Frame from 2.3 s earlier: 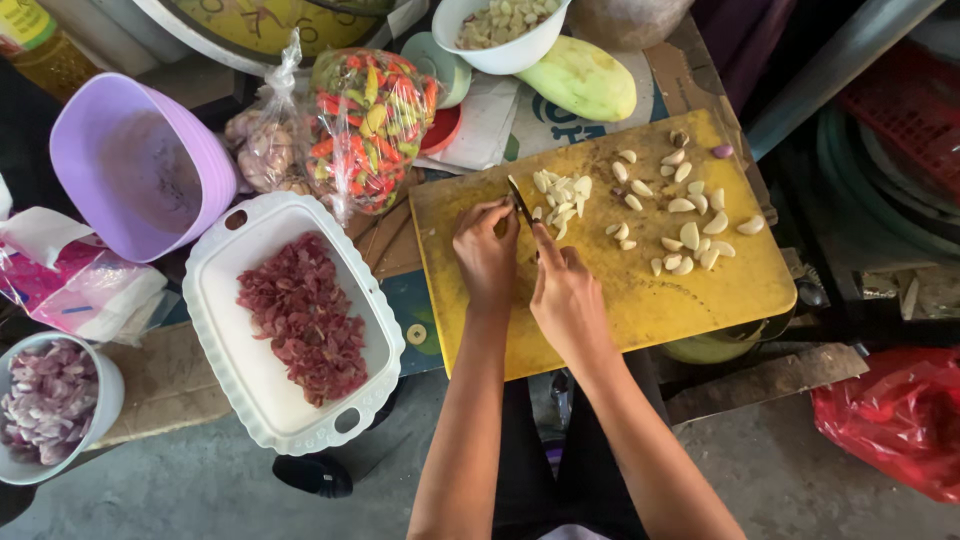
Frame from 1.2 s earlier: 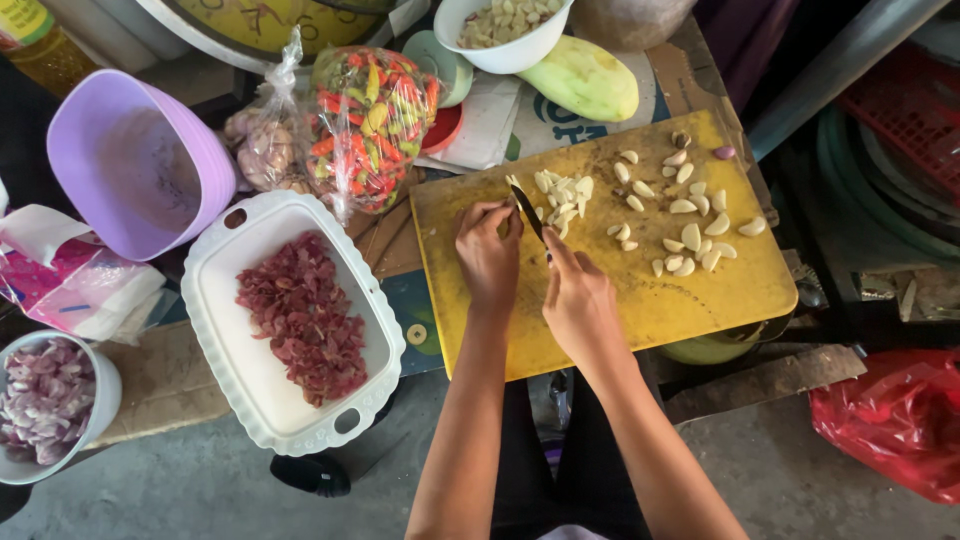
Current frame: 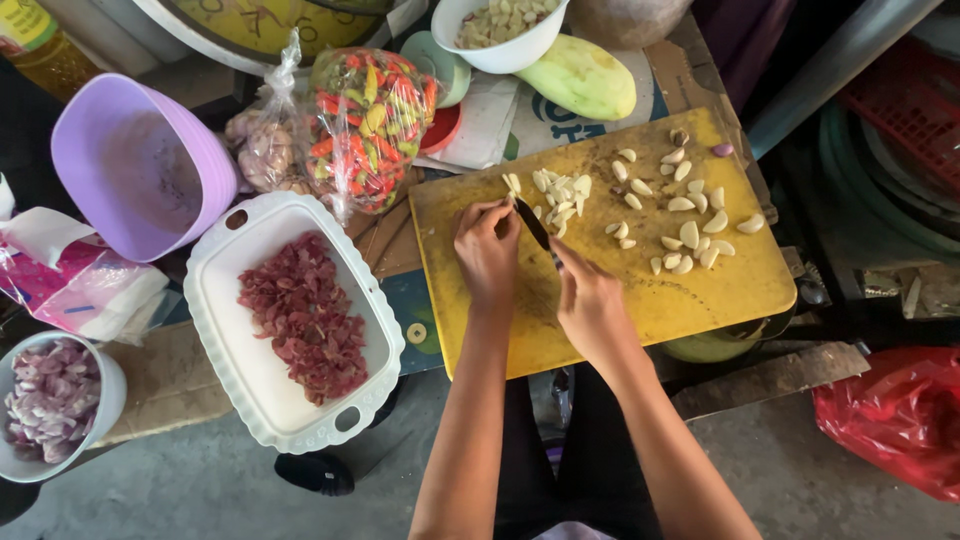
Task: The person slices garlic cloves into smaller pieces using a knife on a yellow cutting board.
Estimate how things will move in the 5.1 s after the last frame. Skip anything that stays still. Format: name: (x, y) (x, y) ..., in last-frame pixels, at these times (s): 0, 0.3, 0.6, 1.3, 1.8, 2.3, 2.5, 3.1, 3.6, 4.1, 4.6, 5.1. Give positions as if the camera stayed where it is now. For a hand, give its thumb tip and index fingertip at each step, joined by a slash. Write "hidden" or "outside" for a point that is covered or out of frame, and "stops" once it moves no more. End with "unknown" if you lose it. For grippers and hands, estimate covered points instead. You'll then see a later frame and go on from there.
right hand: (567, 271)/(551, 241) (585, 269)/(570, 233) (574, 257)/(559, 224) (586, 265)/(568, 240) (576, 247)/(559, 223) (592, 261)/(575, 238) (581, 250)/(563, 227) (572, 247)/(558, 222) (587, 251)/(567, 226) (577, 245)/(559, 220) (592, 265)/(572, 241) (575, 245)/(557, 220)

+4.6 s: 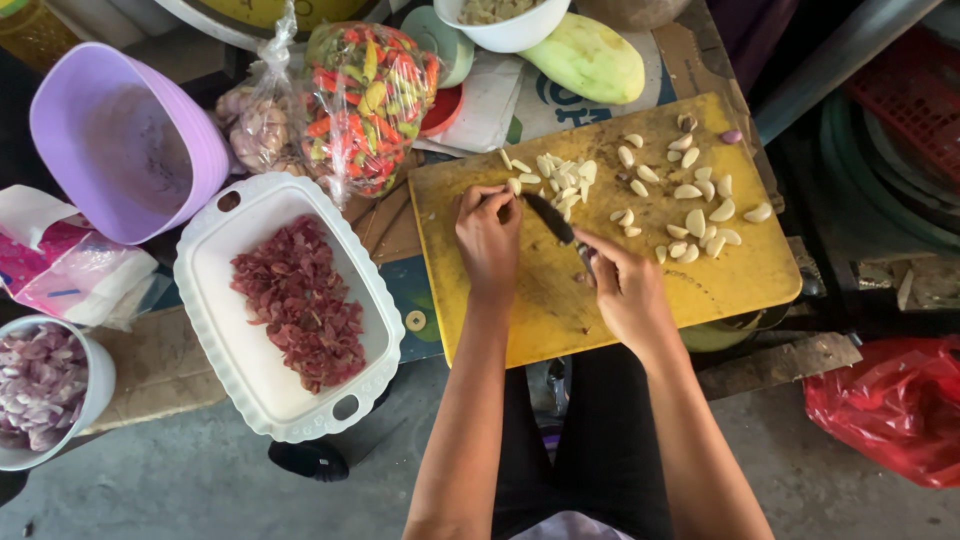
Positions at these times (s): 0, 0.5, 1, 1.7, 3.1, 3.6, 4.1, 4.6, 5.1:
small dark-bladed knife: (566, 235) (553, 216) (558, 230) (547, 214) (567, 219) (552, 214) (566, 232) (702, 205) (766, 216)
left hand: (512, 199)/(510, 196) (511, 203)/(509, 192) (511, 197)/(509, 192) (509, 200)/(507, 192) (507, 196)/(505, 195) (508, 199)/(506, 191) (508, 192)/(506, 189) (579, 175)/(594, 152) (688, 203)/(696, 190)
right hand: (598, 256)/(578, 232) (582, 236)/(563, 210) (587, 253)/(568, 227) (575, 231)/(557, 206) (597, 239)/(576, 216) (582, 235)/(559, 205) (605, 266)/(578, 227) (729, 248)/(720, 212) (787, 257)/(807, 210)

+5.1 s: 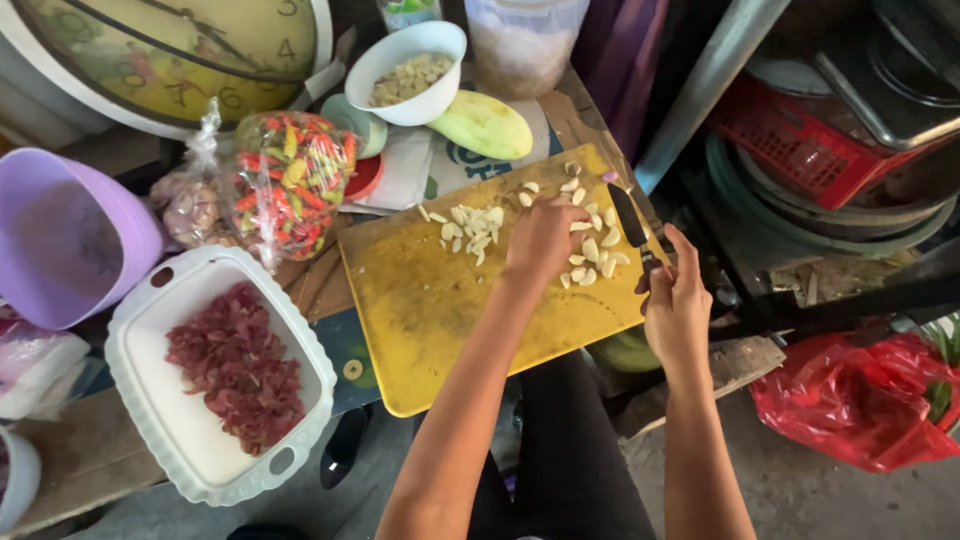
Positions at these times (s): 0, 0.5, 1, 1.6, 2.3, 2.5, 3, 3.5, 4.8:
small dark-bladed knife: (638, 237) (638, 234) (505, 255) (444, 272) (425, 263) (444, 278) (436, 268) (434, 265) (458, 285)
plump peeled garlic clove: (590, 249) (493, 248) (393, 247) (409, 256) stops
left hand: (581, 235)/(586, 223) (581, 246)/(585, 243) (399, 251)/(394, 243) (408, 268)/(408, 259) (415, 265)/(413, 261) stops
right hand: (662, 270)/(668, 228) (659, 271)/(667, 233) (536, 290)/(533, 248) (469, 297)/(454, 272) (455, 291)/(435, 265) (477, 309)/(456, 283) (464, 293)/(444, 265) (458, 281)/(442, 259) (489, 309)/(469, 284)

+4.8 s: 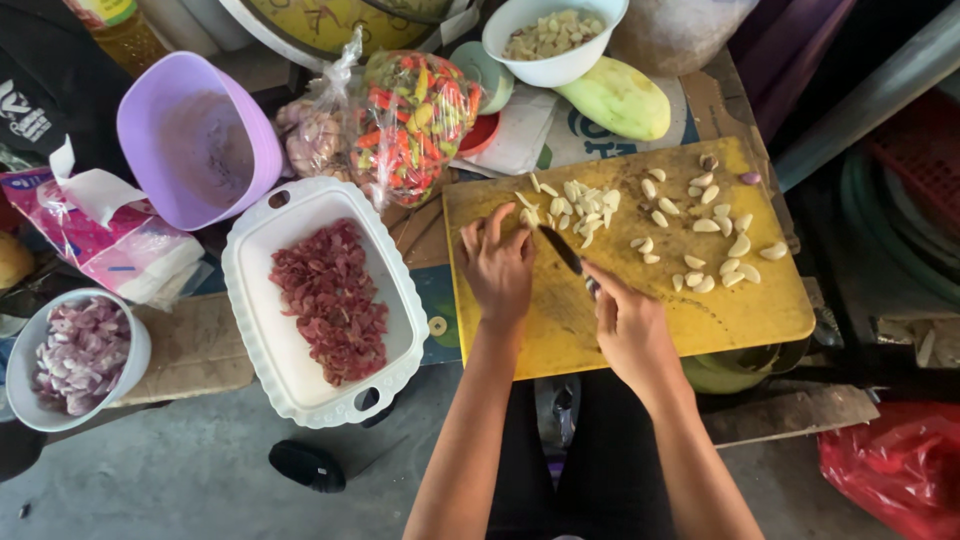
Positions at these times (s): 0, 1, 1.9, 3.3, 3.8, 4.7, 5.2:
small dark-bladed knife: (574, 264) (579, 259) (558, 242) (561, 252) (565, 251) (557, 243) (577, 263)
right hand: (602, 296)/(586, 265) (607, 282)/(589, 253) (582, 264)/(569, 237) (584, 273)/(568, 245) (591, 273)/(576, 245) (580, 263)/(567, 237) (604, 294)/(590, 264)

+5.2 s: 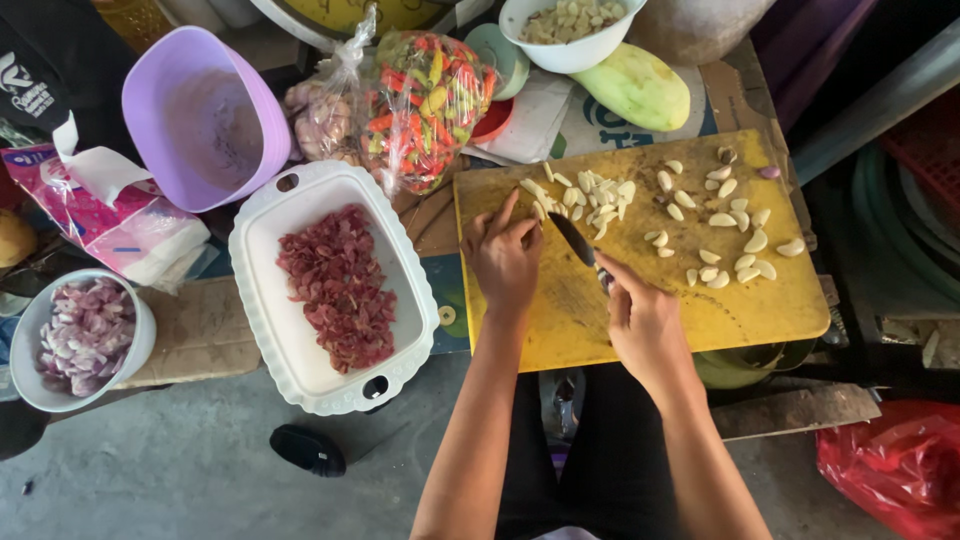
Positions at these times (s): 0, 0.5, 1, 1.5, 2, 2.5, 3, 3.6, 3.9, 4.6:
small dark-bladed knife: (586, 255) (578, 238) (570, 240) (564, 236) (567, 244) (573, 244) (567, 242) (562, 244) (583, 267) (641, 261)
left hand: (537, 226)/(534, 224) (537, 228)/(536, 223) (538, 231)/(536, 226) (538, 231)/(536, 222) (538, 231)/(538, 218) (537, 234)/(535, 219) (537, 235)/(537, 223) (537, 233)/(536, 223) (535, 231)/(535, 222) (543, 234)/(550, 211)
right hand: (614, 287)/(600, 256) (604, 270)/(589, 238) (598, 268)/(582, 238) (586, 266)/(574, 230) (588, 278)/(575, 246) (596, 271)/(584, 238) (594, 273)/(577, 238) (583, 276)/(574, 240) (611, 300)/(596, 267) (657, 310)/(656, 268)

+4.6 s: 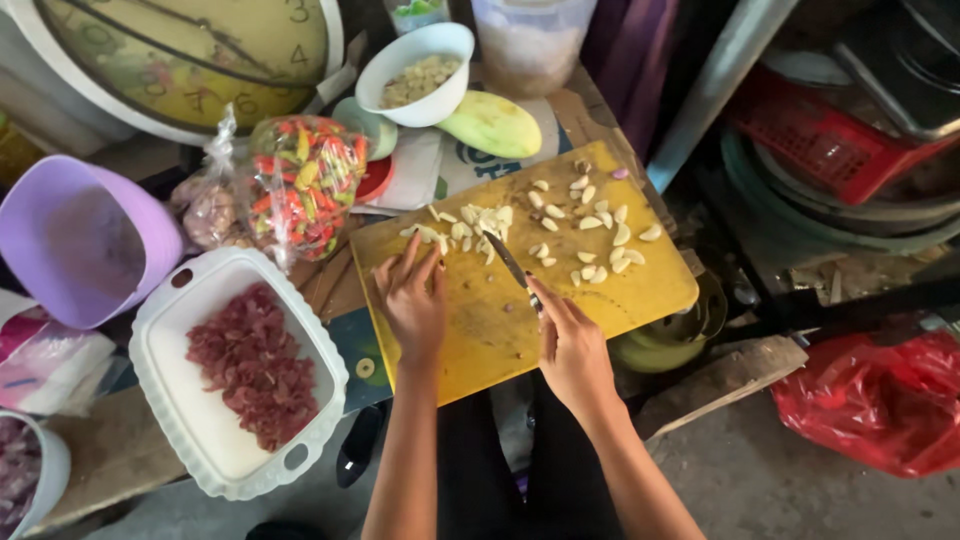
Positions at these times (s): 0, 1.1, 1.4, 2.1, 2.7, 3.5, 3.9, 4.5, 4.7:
small dark-bladed knife: (519, 274) (570, 256) (481, 277) (448, 285) (461, 297) (442, 278) (453, 287) (505, 275) (496, 276)
peeled garlic clove: (590, 222) (456, 250) (419, 263) (410, 266) (408, 262) (405, 265) (399, 265) (350, 289) (350, 289)
left hand: (441, 269)/(440, 247) (458, 256)/(455, 246) (424, 263)/(411, 261) (417, 273)/(415, 265) (420, 273)/(416, 265) (419, 273)/(416, 263) (419, 275)/(416, 265) (398, 292)/(393, 259) (434, 394)/(445, 353)
right hand: (544, 315)/(532, 279) (597, 297)/(588, 265) (511, 312)/(495, 283) (471, 306)/(456, 280) (488, 323)/(468, 299) (469, 299)/(450, 274) (484, 314)/(464, 290) (532, 304)/(517, 274) (526, 302)/(509, 274)

